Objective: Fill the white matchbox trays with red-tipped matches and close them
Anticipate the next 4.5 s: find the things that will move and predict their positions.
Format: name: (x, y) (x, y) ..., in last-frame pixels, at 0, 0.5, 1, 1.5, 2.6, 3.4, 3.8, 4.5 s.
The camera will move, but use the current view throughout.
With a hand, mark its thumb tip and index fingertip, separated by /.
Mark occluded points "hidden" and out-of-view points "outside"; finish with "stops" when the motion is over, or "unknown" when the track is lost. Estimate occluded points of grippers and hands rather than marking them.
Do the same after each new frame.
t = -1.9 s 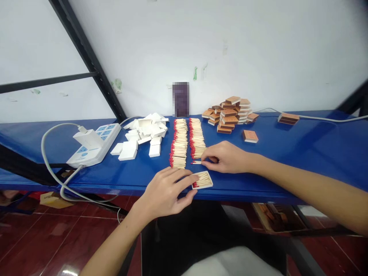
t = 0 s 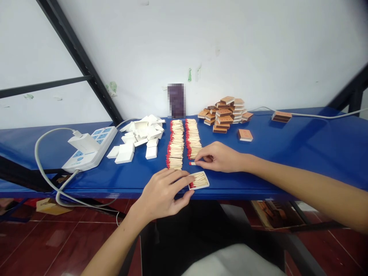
small bunch of red-tipped matches: (194, 163) (197, 165) (197, 165) (197, 165) (197, 165) (201, 167) stops
left hand: (190, 190)/(195, 182) (190, 190)/(195, 181) (190, 190)/(195, 181) (190, 191)/(195, 182) (190, 190)/(194, 172) stops
right hand: (199, 164)/(195, 165) (199, 159)/(196, 161) (199, 159)/(197, 162) (199, 158)/(198, 162) (201, 167)/(199, 166) (205, 170)/(204, 169) (209, 173)/(209, 170) (209, 171)/(209, 169)

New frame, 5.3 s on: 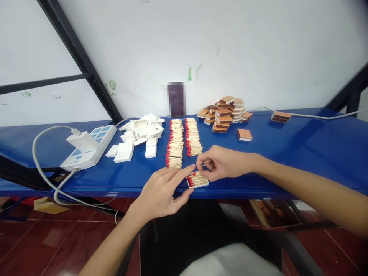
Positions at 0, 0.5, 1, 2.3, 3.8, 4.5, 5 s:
orange matchbox sleeve: (244, 135) (244, 135) (244, 135) (244, 135) (228, 174) (213, 175) (203, 181)
left hand: (190, 188)/(195, 167) (191, 189)/(195, 178) (190, 189)/(197, 178) (191, 189)/(194, 178) (191, 188)/(201, 174) (191, 189)/(199, 178) (195, 199)/(196, 174)
right hand: (204, 176)/(204, 175) (200, 179)/(200, 176) (206, 163)/(209, 166) (200, 177)/(205, 175) (233, 179)/(233, 178) (222, 181)/(215, 175) (211, 188)/(206, 181)

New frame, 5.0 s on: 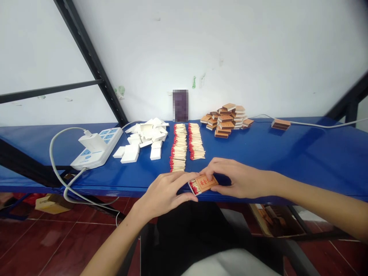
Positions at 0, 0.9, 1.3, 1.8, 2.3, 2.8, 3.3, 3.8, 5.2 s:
orange matchbox sleeve: (206, 182) (202, 183) (201, 183) (204, 190) (249, 116) (287, 114) (282, 117) (281, 118) (285, 118)
empty white matchbox tray: (156, 154) (156, 154) (156, 154) (156, 154) (156, 154) (156, 153) (155, 155) (155, 158) (131, 153)
left hand: (198, 200)/(199, 176) (195, 196)/(191, 193) (195, 195)/(191, 193) (203, 208)/(186, 193) (199, 194)/(193, 183) (159, 161)/(160, 155) (162, 161)/(159, 155) (161, 162)/(160, 157) (123, 156)/(129, 151)
right hand: (213, 190)/(208, 184) (207, 194)/(203, 184) (205, 193)/(201, 184) (210, 200)/(211, 200) (250, 124)/(246, 116) (285, 118)/(281, 112) (280, 120)/(276, 116) (276, 122)/(274, 117) (234, 126)/(229, 124)

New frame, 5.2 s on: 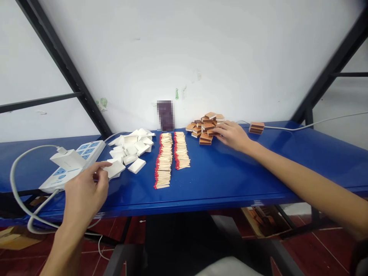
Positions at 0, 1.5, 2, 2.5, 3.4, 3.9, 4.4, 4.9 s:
empty white matchbox tray: (114, 168) (189, 179) (189, 180) (190, 179) (190, 179) (190, 181) (189, 185) (189, 185)
left hand: (104, 173)/(111, 166) (295, 210)/(300, 209) (296, 213)/(298, 209) (324, 234)/(314, 223) (334, 238)/(308, 209) (333, 238)/(314, 214) (336, 237)/(315, 214) (312, 225)/(310, 215)
right hand: (216, 134)/(212, 132) (193, 167)/(189, 171) (192, 174)/(192, 176) (189, 167)/(192, 172) (192, 165)/(190, 171) (194, 178)/(196, 179) (193, 172)/(196, 178) (189, 164)/(187, 168)

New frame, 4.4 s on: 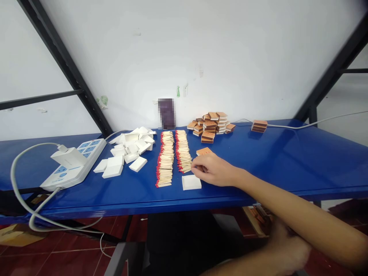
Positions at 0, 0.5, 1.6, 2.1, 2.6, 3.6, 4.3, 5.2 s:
empty white matchbox tray: (191, 182) (191, 182) (191, 182) (190, 185) (187, 190) stops
left hand: (342, 236)/(320, 213) (317, 224)/(314, 214) (177, 191)/(175, 199) (180, 194)/(183, 186) (179, 200)/(183, 200) (180, 201)/(183, 194) (174, 211)/(187, 216) (171, 195)/(175, 192)
right hand: (195, 170)/(199, 176) (191, 162)/(190, 166) (188, 173)/(192, 177) (192, 171)/(192, 175) (191, 172)/(190, 174) (193, 172)/(192, 174) (193, 173)/(194, 176) (192, 168)/(192, 171)

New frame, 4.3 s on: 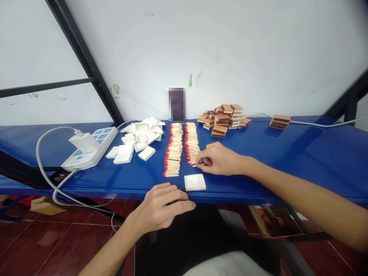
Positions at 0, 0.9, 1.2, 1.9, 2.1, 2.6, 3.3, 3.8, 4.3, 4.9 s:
left hand: (180, 200)/(193, 207) (177, 185)/(181, 182) stops

